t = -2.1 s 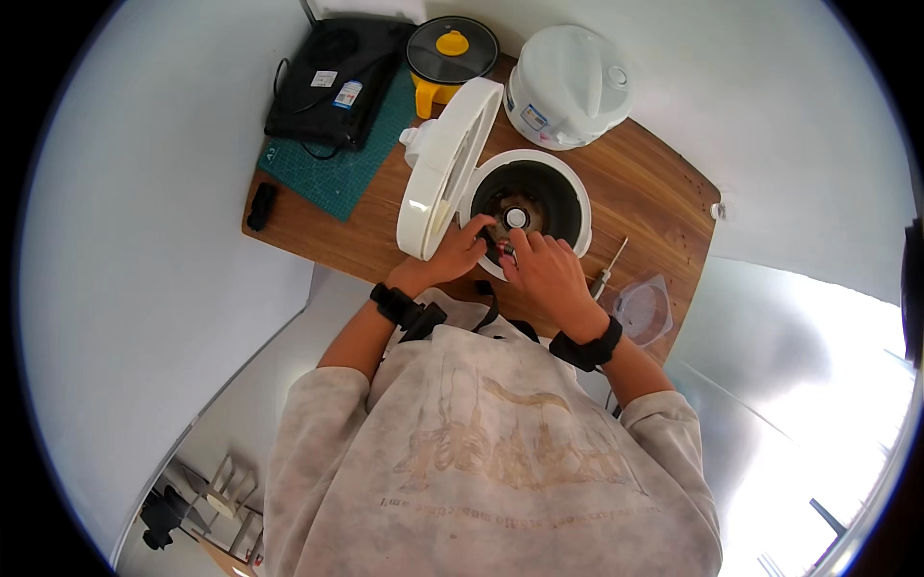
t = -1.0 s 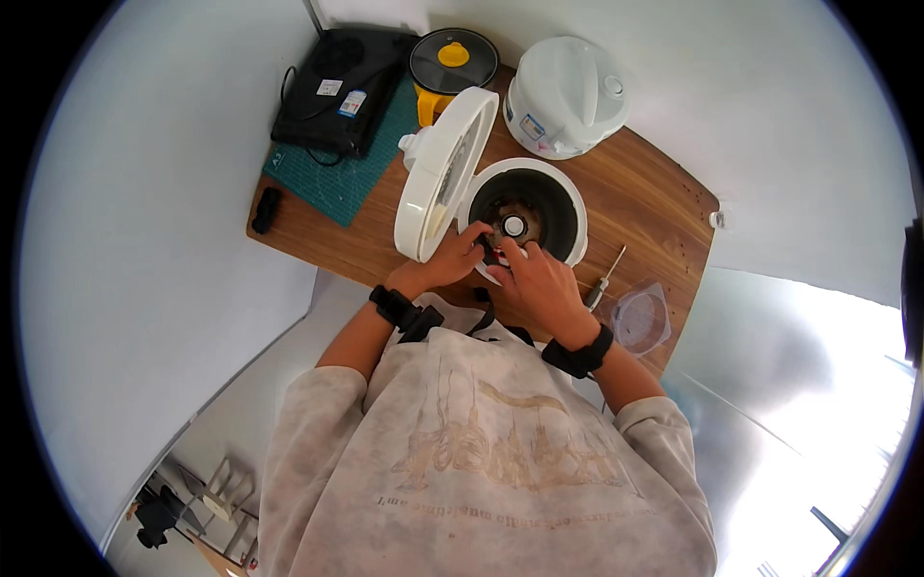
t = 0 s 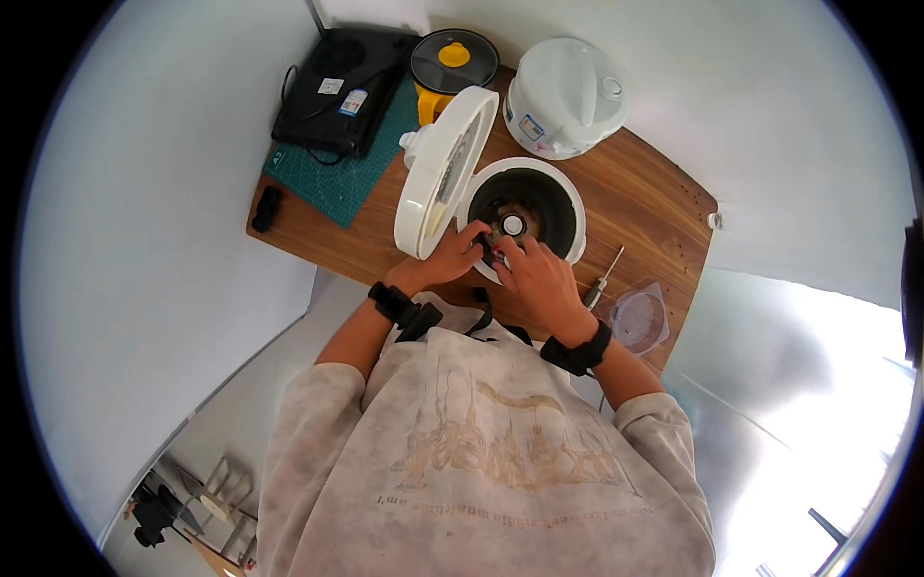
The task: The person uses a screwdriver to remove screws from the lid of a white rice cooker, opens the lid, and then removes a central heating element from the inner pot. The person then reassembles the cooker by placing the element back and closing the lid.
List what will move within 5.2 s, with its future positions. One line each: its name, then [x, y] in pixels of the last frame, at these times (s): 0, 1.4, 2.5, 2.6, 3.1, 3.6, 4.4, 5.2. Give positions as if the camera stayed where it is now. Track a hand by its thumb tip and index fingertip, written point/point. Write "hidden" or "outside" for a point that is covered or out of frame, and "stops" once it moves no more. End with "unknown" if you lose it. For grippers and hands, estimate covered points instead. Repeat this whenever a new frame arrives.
right hand: [505, 275]/[506, 245] [516, 276]/[499, 256] [515, 269]/[504, 242] [519, 269]/[502, 247] [536, 270]/[513, 262] [535, 266]/[515, 259] [532, 269]/[512, 260] [504, 270]/[509, 240]

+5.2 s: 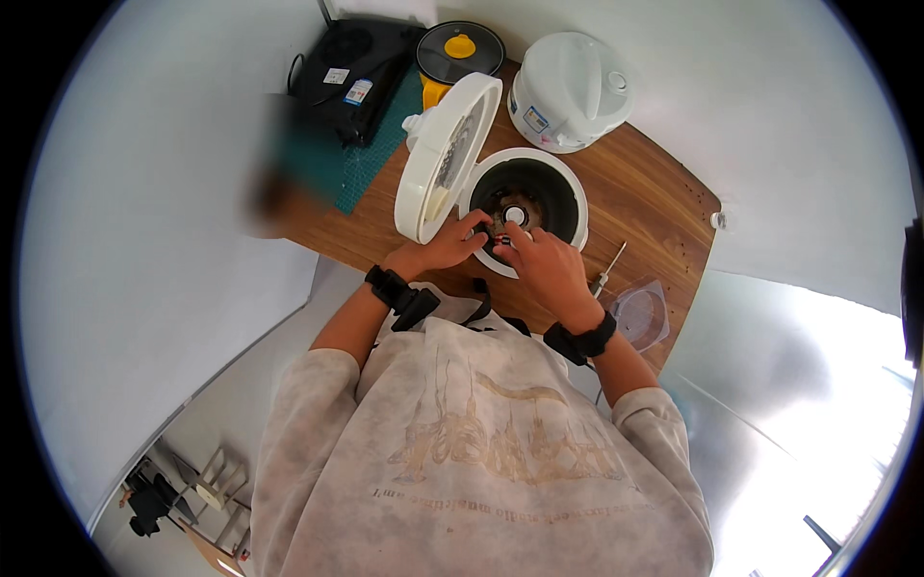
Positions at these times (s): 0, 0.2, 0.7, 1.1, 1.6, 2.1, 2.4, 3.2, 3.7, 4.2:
left hand: [484, 239]/[489, 222] [486, 241]/[491, 219] [481, 242]/[485, 225] [494, 249]/[493, 228] [493, 249]/[492, 226] [495, 248]/[483, 231] [502, 249]/[493, 229] [496, 245]/[497, 223] [498, 249]/[498, 224] [490, 245]/[490, 224]

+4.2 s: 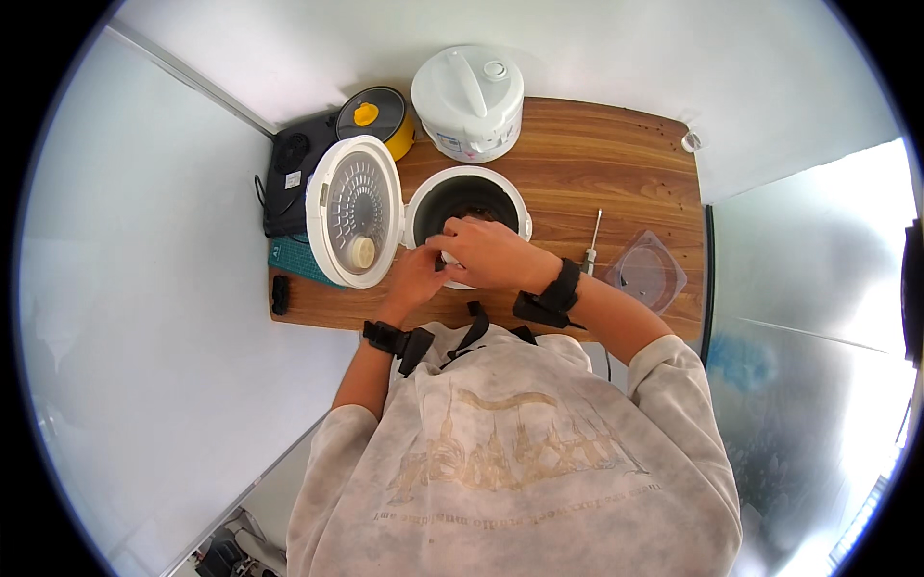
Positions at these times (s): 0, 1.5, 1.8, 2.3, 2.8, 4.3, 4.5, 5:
red and white screwdriver: [449, 257] [449, 250] [450, 254] [452, 258] [455, 256] [535, 240] stops
left hand: [456, 268]/[450, 250] [457, 265]/[450, 248] [454, 266]/[447, 252] [450, 266]/[450, 249] [445, 262]/[447, 246] [408, 303]/[406, 302] [385, 296]/[385, 296] [354, 285]/[351, 285]
right hand: [451, 273]/[442, 250] [449, 264]/[448, 243] [455, 262]/[443, 248] [463, 265]/[438, 257] [466, 265]/[437, 253] [572, 243]/[559, 212] stops

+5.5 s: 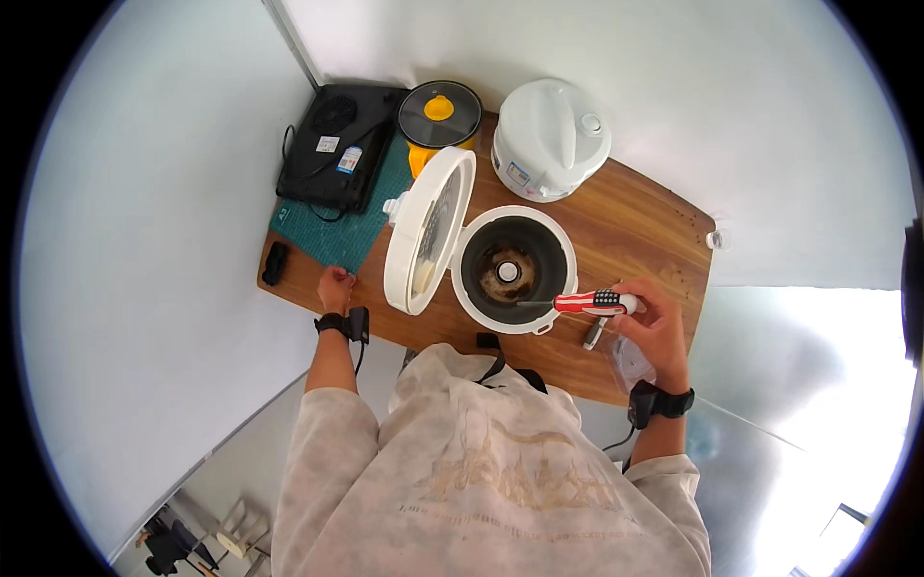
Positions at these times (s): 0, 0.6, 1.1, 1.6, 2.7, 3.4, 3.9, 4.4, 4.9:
red and white screwdriver: [588, 303] [610, 307] [583, 311] [580, 308] [566, 306] [570, 301] [634, 308] [645, 321] [584, 302]
left hand: [347, 279]/[342, 277] [416, 320]/[409, 328] [469, 329]/[450, 340] [501, 286]/[497, 282] [480, 293]/[488, 282] [484, 286]/[490, 273] [487, 281]/[490, 272] [489, 298]/[490, 274] [485, 284]/[488, 275]
right hand: [616, 318]/[614, 288] [611, 310]/[613, 282] [569, 311]/[577, 290] [556, 305]/[564, 286] [540, 299]/[555, 283] [538, 298]/[549, 282] [604, 299]/[614, 289] [640, 320]/[640, 323] [566, 311]/[582, 307]

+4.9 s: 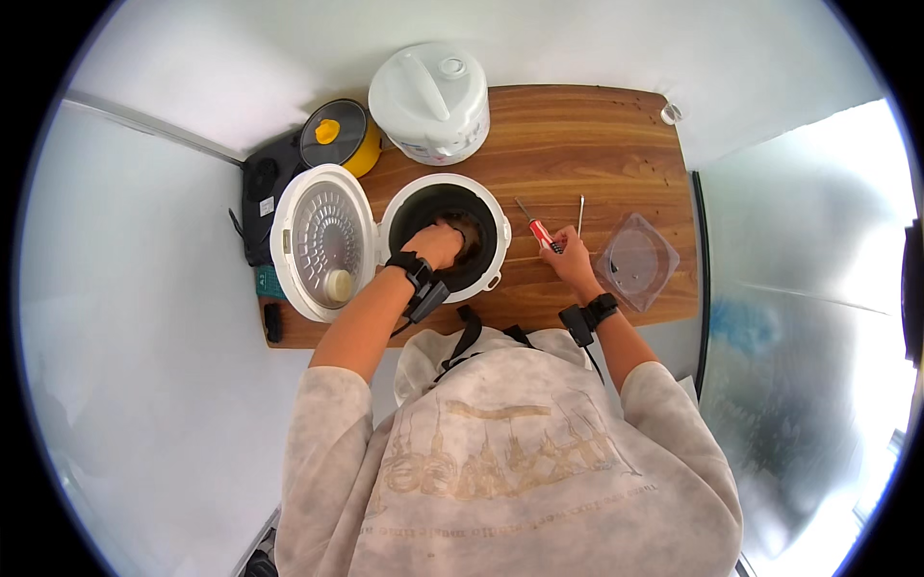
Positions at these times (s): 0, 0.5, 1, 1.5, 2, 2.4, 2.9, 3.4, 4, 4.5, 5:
left hand: [446, 259]/[448, 249] [444, 242]/[445, 237] [449, 268]/[447, 247] [448, 252]/[449, 233] [455, 274]/[453, 227] [451, 275]/[455, 230] [455, 275]/[453, 228] [460, 246]/[451, 226] [397, 392]/[403, 383] [335, 334]/[334, 320] [345, 303]/[350, 287]
right hand: [543, 251]/[559, 240] [534, 264]/[544, 243] [532, 265]/[538, 239] [533, 266]/[538, 240] [531, 266]/[535, 242] [482, 230]/[496, 197] [492, 232]/[501, 199] [491, 230]/[499, 196] [484, 209]/[474, 168] [469, 197]/[442, 169] [465, 192]/[434, 169]

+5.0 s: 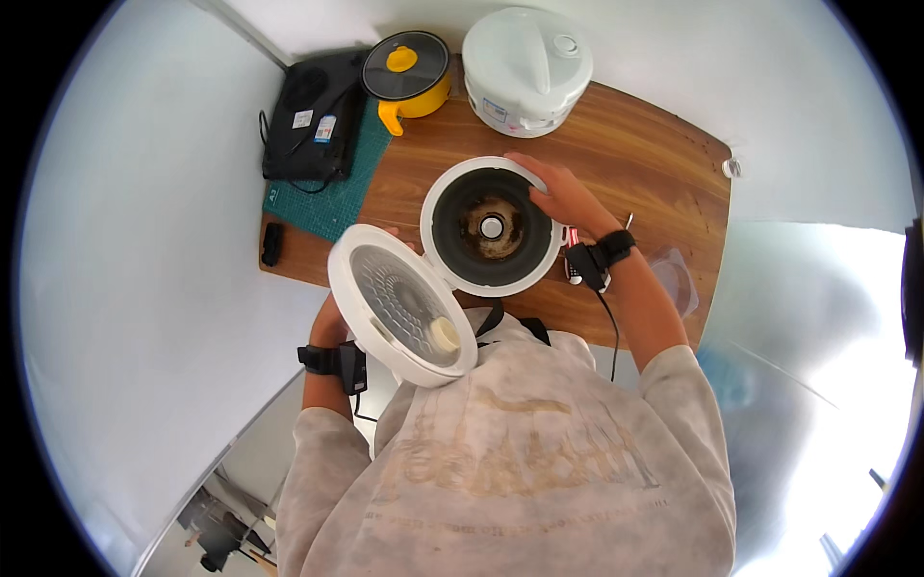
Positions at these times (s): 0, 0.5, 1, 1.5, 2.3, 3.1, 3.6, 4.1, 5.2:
white rice cooker with hinged lid and dark interior: [492, 226] [507, 232] [511, 236] [511, 238] [514, 235] [504, 227] stops
left hand: [377, 276]/[382, 252] [410, 255]/[421, 224] [416, 249]/[426, 217] [385, 243]/[396, 228] [366, 257]/[383, 235] [366, 238]/[361, 211] [345, 226]/[347, 218] [345, 238]/[341, 234] [459, 333]/[464, 330]
right hand: [536, 188]/[511, 151] [561, 210]/[554, 170] [568, 221]/[568, 183] [568, 225]/[569, 187] [569, 229]/[577, 191] [556, 232]/[573, 199] [551, 236]/[571, 203] [593, 250]/[601, 236] [579, 263]/[589, 252]

